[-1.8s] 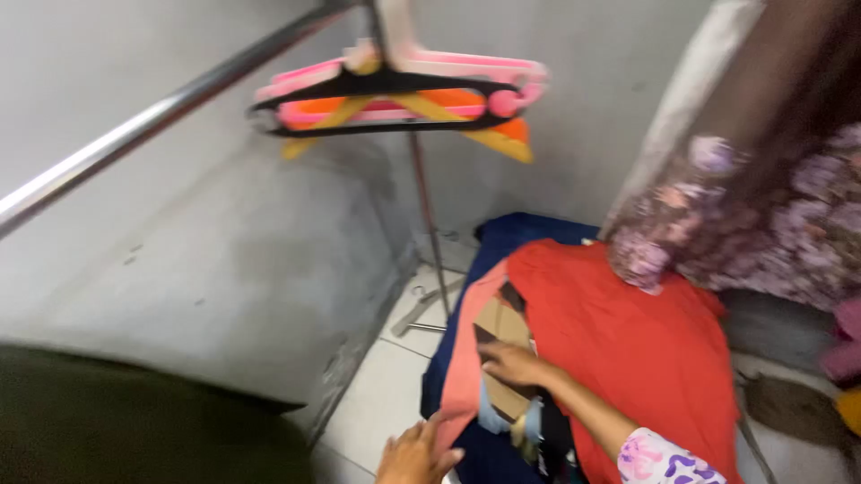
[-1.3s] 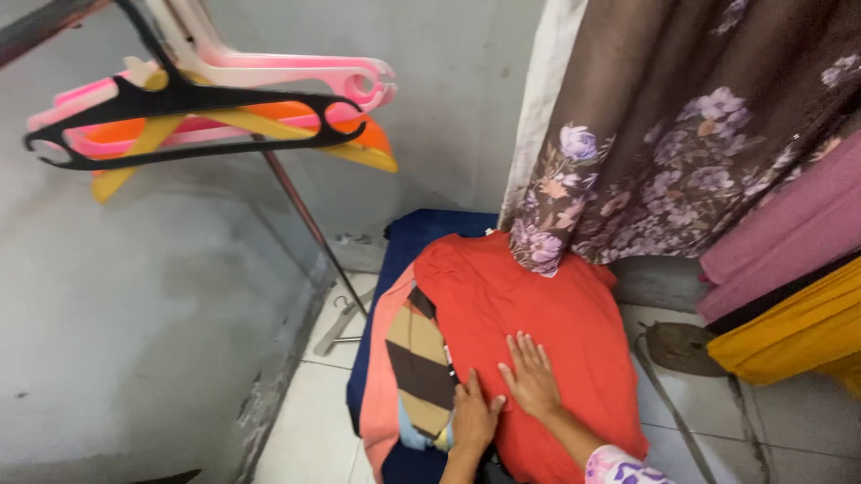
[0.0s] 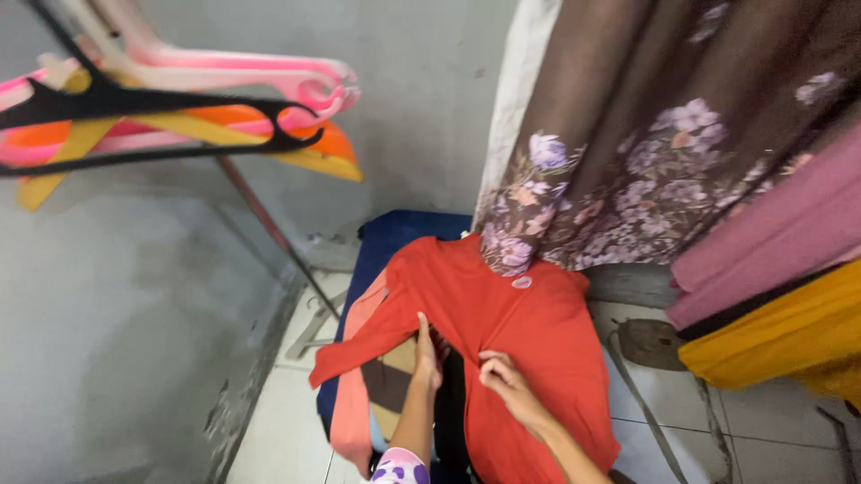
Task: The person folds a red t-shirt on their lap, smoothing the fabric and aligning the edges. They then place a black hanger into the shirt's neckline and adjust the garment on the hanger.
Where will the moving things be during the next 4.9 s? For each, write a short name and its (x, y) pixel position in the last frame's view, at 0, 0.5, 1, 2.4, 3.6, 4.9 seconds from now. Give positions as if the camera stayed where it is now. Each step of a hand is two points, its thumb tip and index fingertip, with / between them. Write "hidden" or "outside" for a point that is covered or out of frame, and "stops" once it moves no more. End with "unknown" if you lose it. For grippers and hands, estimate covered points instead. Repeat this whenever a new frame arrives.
red t-shirt with heart logo: (511, 356) (513, 357) (527, 363) (494, 415) (502, 407) (487, 381)
left hand: (418, 317)/(443, 329) (412, 330)/(428, 329) (411, 320)/(422, 330) (463, 398)/(446, 398) (356, 297)/(365, 307) (369, 438)/(382, 445)
right hand: (484, 378)/(483, 382) (582, 348)/(593, 331) (617, 333)/(627, 325) (529, 455)/(529, 453) (586, 337)/(583, 335) (593, 410)/(588, 376)

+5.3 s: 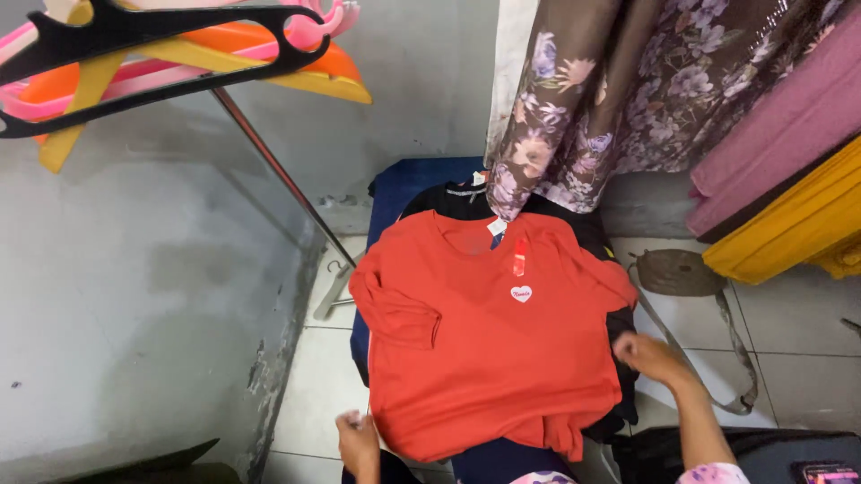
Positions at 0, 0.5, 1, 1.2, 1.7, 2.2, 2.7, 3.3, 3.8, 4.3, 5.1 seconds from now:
left hand: (366, 418)/(353, 415) (523, 368)/(508, 333) (527, 384)/(520, 350) (485, 351)/(466, 320) (472, 279)/(457, 258) (427, 228)/(423, 217) (391, 251)/(376, 237) (466, 271)/(462, 247) (366, 291)/(350, 298) (480, 289)/(466, 258) (479, 310)/(459, 286)
right hand: (623, 355)/(622, 357) (574, 278)/(589, 264) (485, 315)/(482, 283) (510, 274)/(516, 244) (511, 260)/(519, 232) (504, 265)/(513, 237) (504, 262)/(511, 236) (511, 261)/(519, 234) (512, 265)/(520, 236) (512, 265)/(520, 237) (524, 271)/(524, 246)

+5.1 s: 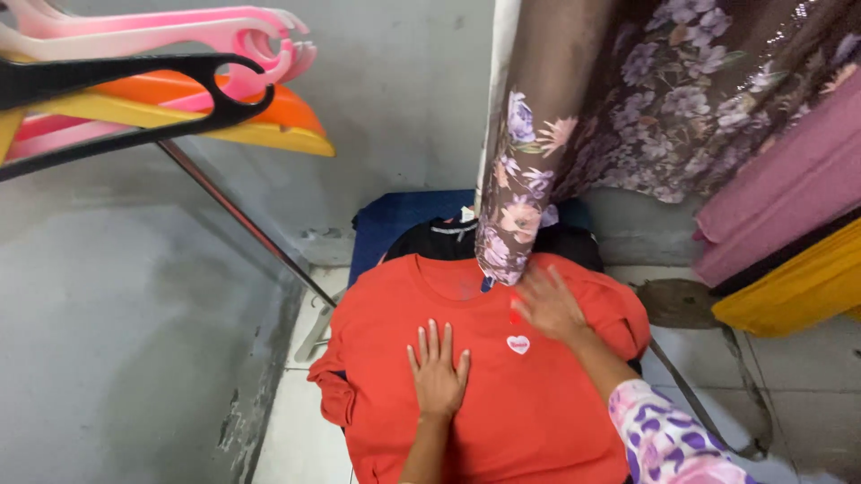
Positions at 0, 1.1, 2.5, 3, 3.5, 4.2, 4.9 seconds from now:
left hand: (468, 353)/(446, 326) (459, 357)/(430, 330) (372, 349)/(346, 346) (421, 362)/(396, 342) (419, 368)/(394, 346) (417, 365)/(392, 343) (416, 362)/(391, 340)
right hand: (516, 306)/(515, 278) (557, 253)/(565, 248) (494, 335)/(499, 303) (395, 317)/(390, 289) (409, 356)/(403, 325) (482, 281)/(486, 265) (509, 319)/(506, 282)

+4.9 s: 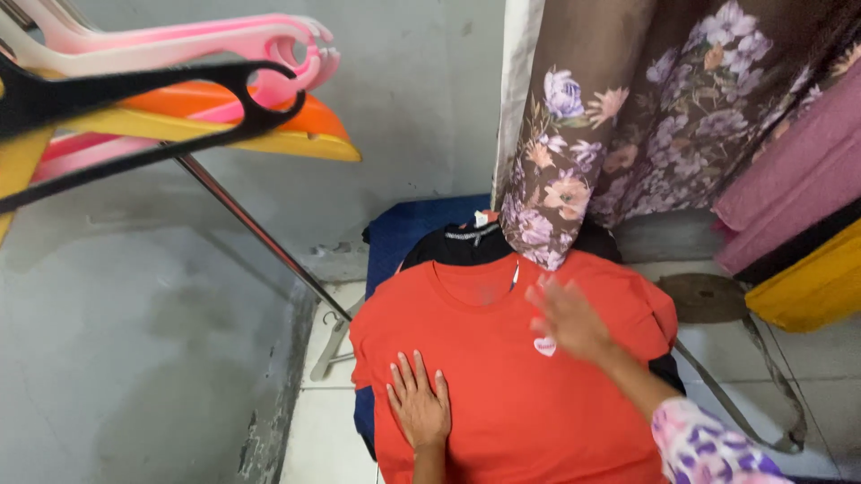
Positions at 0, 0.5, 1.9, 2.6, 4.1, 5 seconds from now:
left hand: (440, 375)/(414, 353) (439, 378)/(414, 356) (371, 391)/(366, 395) (523, 375)/(506, 346) (446, 387)/(414, 366) (438, 390)/(406, 369)
right hand: (535, 327)/(531, 290) (536, 287)/(543, 259) (558, 349)/(560, 321) (524, 366)/(526, 333) (400, 324)/(399, 298) (518, 327)/(528, 293)

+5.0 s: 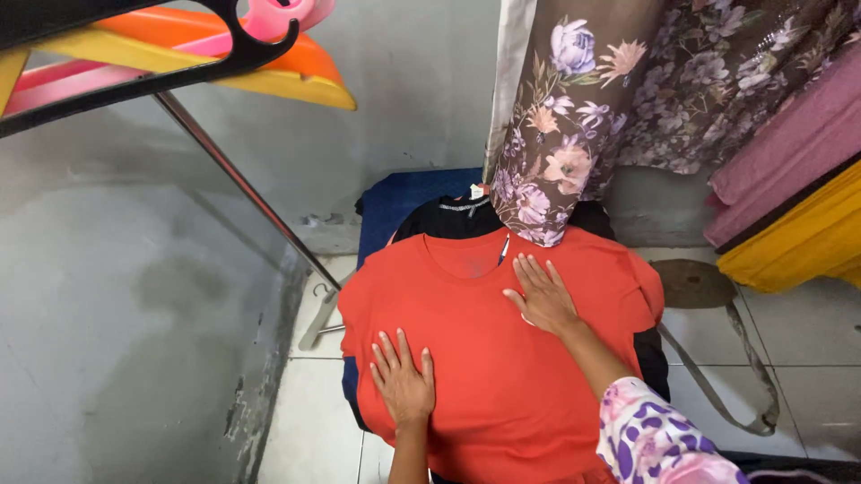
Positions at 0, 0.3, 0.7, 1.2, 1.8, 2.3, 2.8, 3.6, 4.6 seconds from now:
right hand: (508, 293)/(518, 260) (512, 320)/(522, 289) (513, 302)/(519, 271) (504, 274)/(510, 240) (522, 301)/(527, 266) (523, 318)/(532, 290) (443, 304)/(447, 269) (456, 377)/(443, 342) (577, 233)/(579, 235)

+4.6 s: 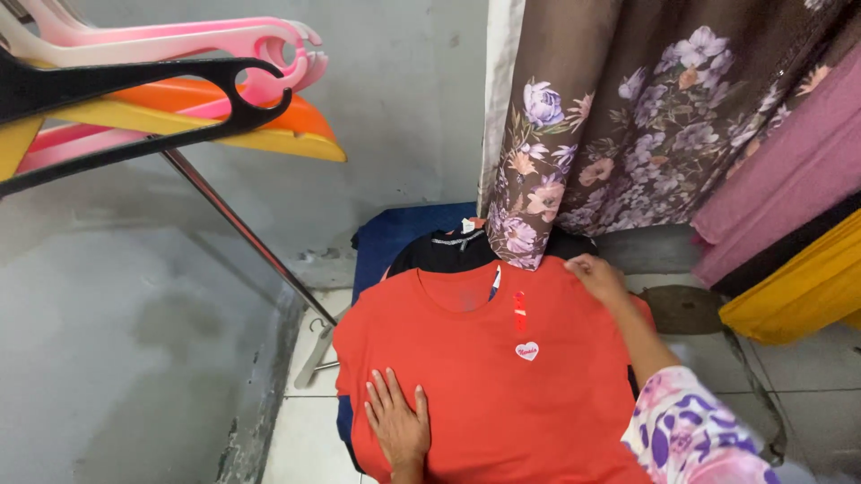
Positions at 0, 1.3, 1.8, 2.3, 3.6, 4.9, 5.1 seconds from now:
red t-shirt with heart logo: (487, 379) (489, 382) (492, 385) (483, 381) (482, 382) (489, 409) (489, 409)
left hand: (420, 391)/(387, 371) (420, 384)/(387, 366) (454, 400)/(424, 373) (368, 425)/(354, 435) (368, 436)/(383, 434) outside (440, 431)/(422, 404)
right hand: (570, 266)/(572, 268) (548, 334)/(562, 303) (550, 380)/(548, 347) (595, 372)/(620, 353) (611, 378)/(612, 380) (628, 445)/(645, 450) (516, 395)/(512, 366)

